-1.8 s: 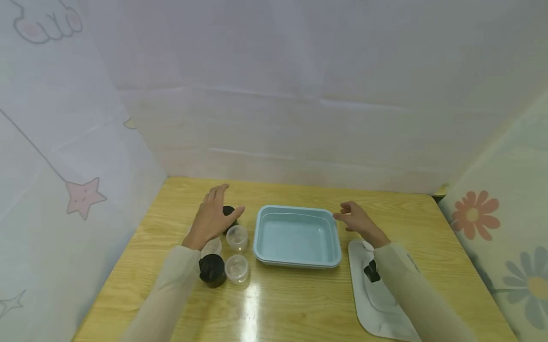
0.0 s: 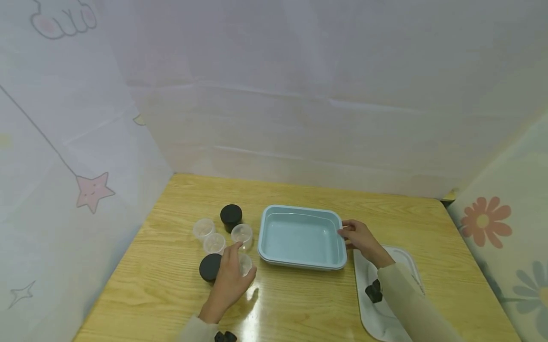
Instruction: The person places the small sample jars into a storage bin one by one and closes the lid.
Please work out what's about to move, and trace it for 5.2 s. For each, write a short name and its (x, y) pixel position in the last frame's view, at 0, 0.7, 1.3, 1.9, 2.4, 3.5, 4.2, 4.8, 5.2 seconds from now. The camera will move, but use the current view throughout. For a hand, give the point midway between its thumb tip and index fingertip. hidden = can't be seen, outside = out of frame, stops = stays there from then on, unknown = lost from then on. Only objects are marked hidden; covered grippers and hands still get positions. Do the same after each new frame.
small clear plastic jar: (244, 266) (242, 263) (240, 262) (238, 254) (243, 239) (284, 220) (311, 222) (318, 229) (321, 230)
left hand: (252, 256) (247, 262) (246, 261) (244, 252) (250, 235) (293, 218) (320, 220) (327, 227) (329, 228)

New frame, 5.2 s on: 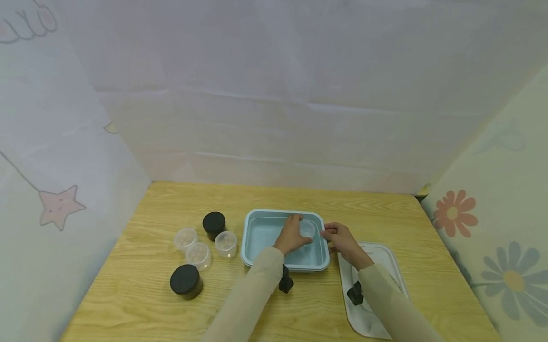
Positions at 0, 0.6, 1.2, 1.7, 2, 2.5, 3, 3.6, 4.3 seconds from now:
left hand: (314, 229) (312, 225) (292, 210) (273, 209) (259, 213) (228, 227) (205, 242) (194, 262) (196, 272)

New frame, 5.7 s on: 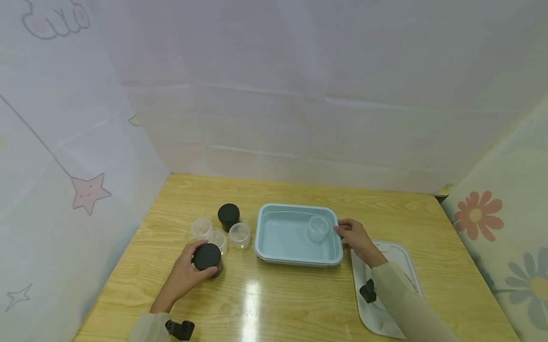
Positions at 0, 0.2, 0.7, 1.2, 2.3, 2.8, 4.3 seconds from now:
black-lidded jar: (208, 260) (211, 259) (221, 252) (236, 242) (281, 230) (300, 238) (327, 246)
left hand: (217, 255) (219, 253) (229, 246) (244, 237) (292, 226) (311, 235) (337, 245)

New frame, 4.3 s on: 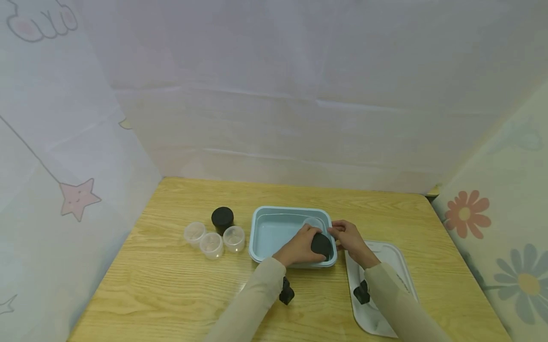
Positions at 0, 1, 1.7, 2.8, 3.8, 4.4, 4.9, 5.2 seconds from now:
left hand: (331, 246) (328, 245) (321, 238) (279, 219) (236, 225) (221, 233) (220, 236) (221, 238)

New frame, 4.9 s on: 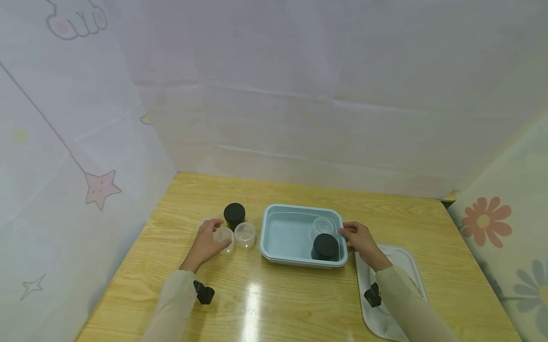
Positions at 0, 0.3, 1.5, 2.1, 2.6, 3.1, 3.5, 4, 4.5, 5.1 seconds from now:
small clear plastic jar: (223, 240) (223, 240) (225, 242) (223, 235) (225, 225) (237, 216) (249, 212) (272, 210) (288, 217) (300, 224)
left hand: (231, 231) (233, 233) (233, 238) (231, 231) (234, 222) (247, 212) (259, 208) (282, 206) (299, 214) (310, 222)

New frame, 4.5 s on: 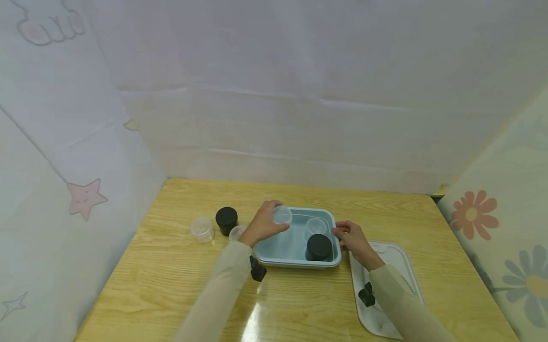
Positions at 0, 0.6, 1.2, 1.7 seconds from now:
small clear plastic jar: (282, 219) (294, 225) stops
left hand: (292, 215) (304, 223) (306, 227) (306, 227)

